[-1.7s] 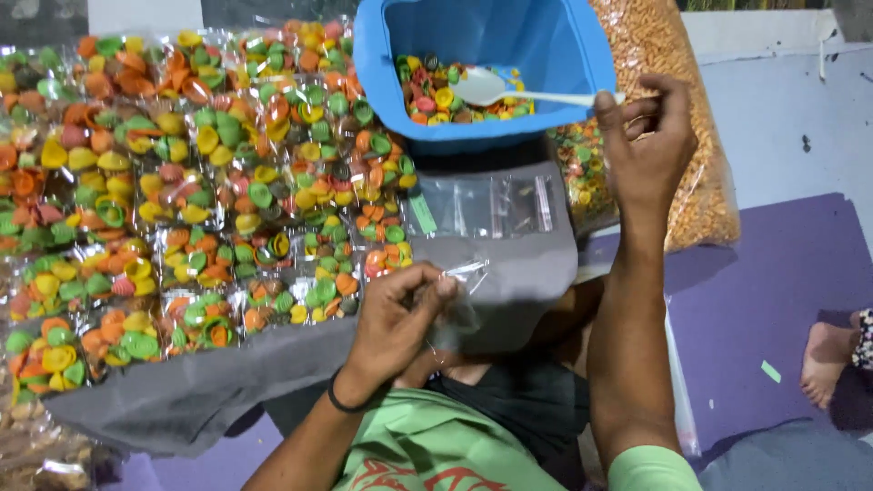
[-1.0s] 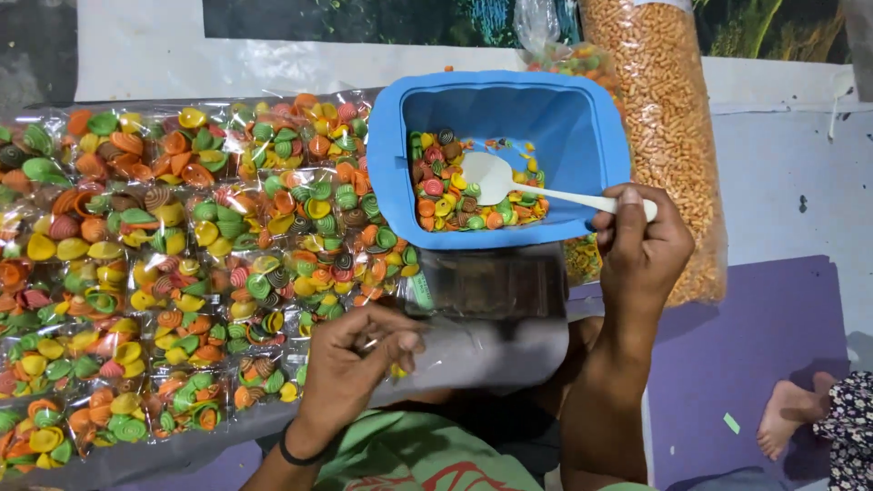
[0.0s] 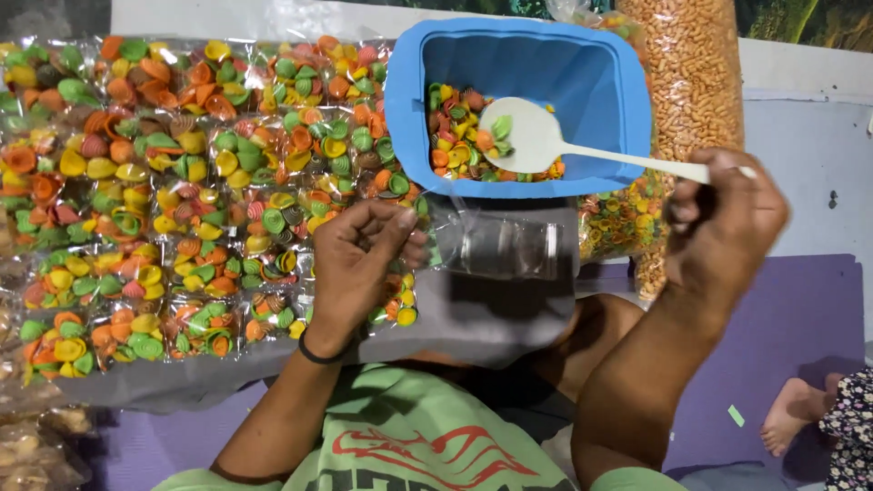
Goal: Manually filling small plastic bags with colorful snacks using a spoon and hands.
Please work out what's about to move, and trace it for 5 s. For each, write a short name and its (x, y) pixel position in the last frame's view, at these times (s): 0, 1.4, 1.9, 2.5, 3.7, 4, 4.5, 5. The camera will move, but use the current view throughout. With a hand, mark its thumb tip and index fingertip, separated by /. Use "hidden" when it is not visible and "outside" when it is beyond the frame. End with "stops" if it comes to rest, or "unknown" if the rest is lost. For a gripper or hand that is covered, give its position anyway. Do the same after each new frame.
white plastic spoon: (589, 151) (578, 192) (594, 171) (600, 158) (584, 303) (552, 298) (538, 278) (523, 242)
small clear plastic bag: (443, 235) (448, 264) (452, 252) (446, 225) (470, 293) (476, 288) (449, 265) (457, 244)
left hand: (409, 220)/(414, 221) (430, 241)/(452, 216) (420, 237)/(445, 201) (418, 229)/(431, 188) (471, 302)/(476, 277) (475, 296)/(481, 277) (434, 270)/(439, 250) (449, 242)/(450, 226)
right hand: (721, 159)/(709, 153) (734, 158)/(714, 155) (773, 157)/(750, 155) (779, 170)/(755, 168) (686, 312)/(666, 311) (650, 298)/(624, 301) (635, 281)/(614, 282) (613, 255)/(588, 255)

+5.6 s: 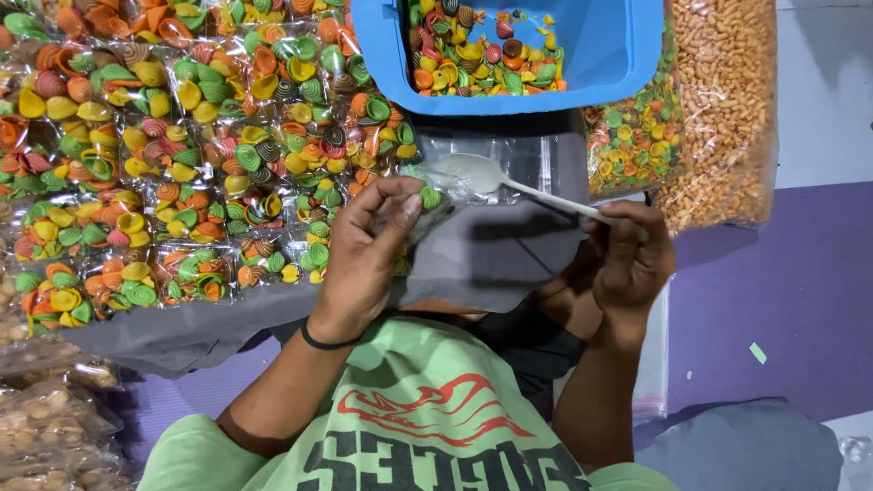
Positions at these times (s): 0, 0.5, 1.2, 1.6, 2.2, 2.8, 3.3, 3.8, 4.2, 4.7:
white plastic spoon: (529, 191) (511, 214) (523, 226) (499, 223) (544, 217) (563, 173) (659, 5) (584, 65) (604, 61) (605, 101)
small clear plastic bag: (434, 198) (438, 201) (430, 199) (429, 199) (415, 194) (440, 195) (416, 183) stops
left hand: (415, 207)/(420, 188) (426, 202)/(430, 186) (409, 201)/(416, 183) (414, 200)/(421, 182) (397, 197)/(400, 172) (440, 214)/(440, 163) (392, 182)/(403, 174) (392, 170)/(413, 139) (440, 215)/(414, 141) (443, 210)/(427, 141)
right hand: (628, 211)/(601, 211) (612, 233)/(584, 233) (628, 234)/(597, 241) (595, 231)/(566, 235) (655, 230)/(633, 229) (739, 208)/(713, 199) (751, 39)/(735, 27) (701, 33)/(666, 51) (741, 48)/(719, 51) (820, 71)/(782, 82)

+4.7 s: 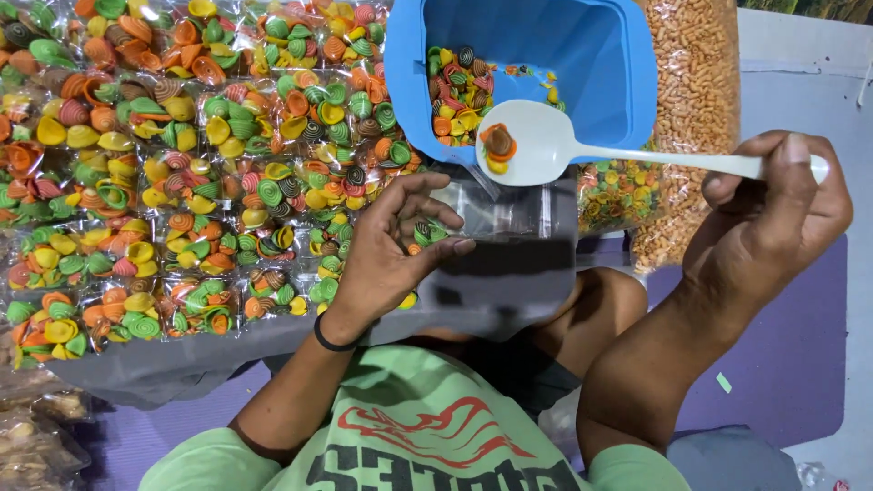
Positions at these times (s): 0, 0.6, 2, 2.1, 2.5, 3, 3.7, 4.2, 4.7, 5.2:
white plastic spoon: (614, 154) (588, 172) (604, 102) (610, 103) (615, 139) (642, 129) (607, 117) (612, 103) (627, 112) (617, 144)
left hand: (462, 248)/(448, 182) (464, 248)/(449, 181) (459, 238)/(438, 175) (460, 239)/(438, 175) (463, 240)/(443, 178) (433, 202)/(445, 183) (459, 239)/(429, 159) (461, 246)/(444, 170) (455, 242)/(449, 176) (462, 247)/(457, 182)
right hand: (804, 148)/(770, 153) (767, 166)/(734, 165) (720, 103)/(696, 104) (731, 104)/(711, 103) (793, 133)/(766, 130) (851, 182)/(804, 167) (698, 112)/(677, 120) (723, 111)/(699, 113) (757, 117)/(730, 122) (805, 153)/(766, 143)

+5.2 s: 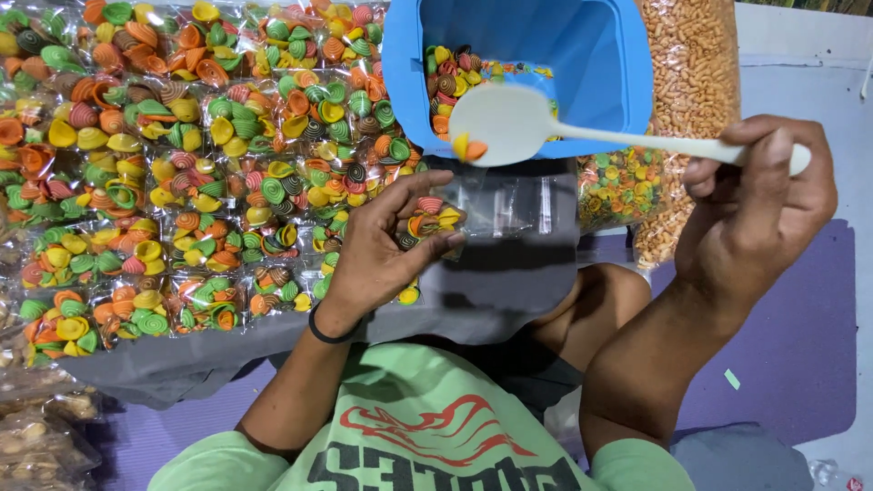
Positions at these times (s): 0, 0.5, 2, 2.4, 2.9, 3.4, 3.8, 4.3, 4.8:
white plastic spoon: (597, 135) (616, 103) (612, 113) (634, 131) (641, 109) (575, 118) stops
small clear plastic bag: (434, 215) (418, 210) (435, 216) (442, 220) (432, 208) (420, 210) (427, 233) (443, 223) (437, 213)
left hand: (457, 241)/(451, 179) (416, 198)/(420, 188) (454, 229)/(442, 167) (460, 235)/(451, 173) (445, 215)/(450, 186) (443, 221)/(438, 165) (441, 206)/(444, 195) (431, 207)/(446, 183) (448, 215)/(441, 193)
right hand: (780, 140)/(744, 132) (734, 118)/(714, 116) (716, 118)/(706, 120) (795, 145)/(777, 147) (757, 135)/(747, 136) (709, 151)/(738, 143) (434, 212)/(448, 199) (460, 198)/(472, 157) (457, 204)/(461, 193)

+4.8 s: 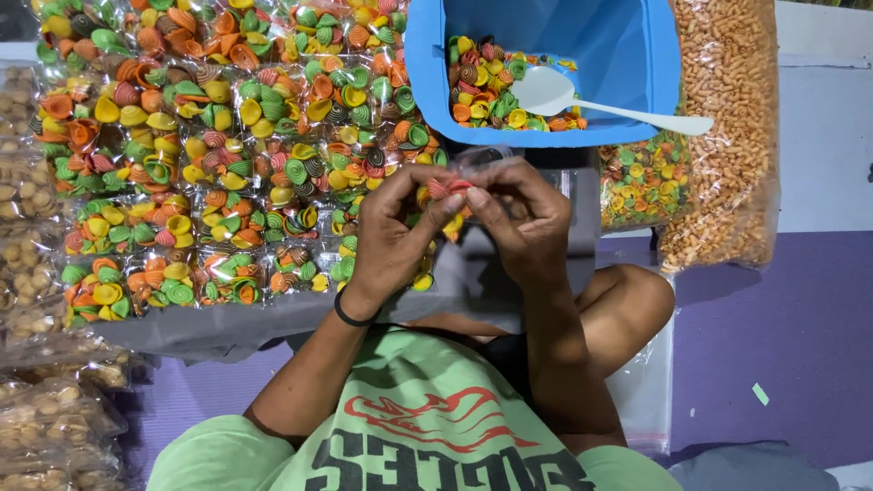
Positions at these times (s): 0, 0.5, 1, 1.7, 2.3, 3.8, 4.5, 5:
small clear plastic bag: (453, 202) (458, 203) (462, 207) (444, 234) (440, 243) (312, 236) (316, 214) (301, 221)
left hand: (463, 203)/(457, 181) (448, 194)/(447, 181) (451, 202)/(442, 174) (443, 211)/(435, 208) (411, 228)/(422, 217) (304, 255)/(300, 243) (325, 241)/(329, 211) (335, 234)/(305, 202)
right hand: (474, 194)/(478, 184) (477, 184)/(479, 178) (475, 194)/(478, 188) (489, 205)/(490, 175) (465, 240)/(462, 223) (479, 226)/(480, 210) (494, 224)/(491, 213) (552, 204)/(554, 194)

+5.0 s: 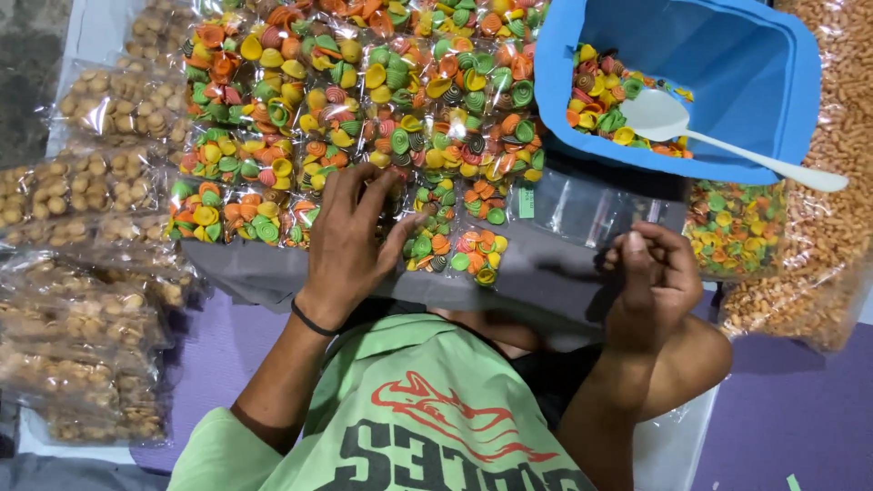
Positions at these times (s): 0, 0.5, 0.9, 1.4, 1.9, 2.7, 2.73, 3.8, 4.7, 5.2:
white plastic spoon: (715, 142) (715, 142) (715, 142) (715, 142) (715, 142) (715, 142) (715, 142) (707, 154) (752, 208) (721, 214)
small clear plastic bag: hidden hidden (621, 231) (643, 236) (707, 247) (647, 260) (645, 256) (574, 215) (576, 214) (568, 220)
left hand: (419, 214)/(400, 176) (409, 200)/(388, 173) (509, 260)/(506, 249) (601, 291)/(613, 270) (616, 285)/(630, 259) (611, 251)/(614, 254) (610, 250)/(608, 256) (540, 218)/(539, 220) (539, 196)/(538, 202) (539, 197)/(540, 200)
right hand: (641, 236)/(643, 226) (627, 233)/(646, 233) (612, 235)/(688, 215) (659, 245)/(675, 249) (724, 261)/(743, 259) (760, 236)/(797, 214) (771, 224)/(809, 203) (836, 177)/(804, 182) outside outside

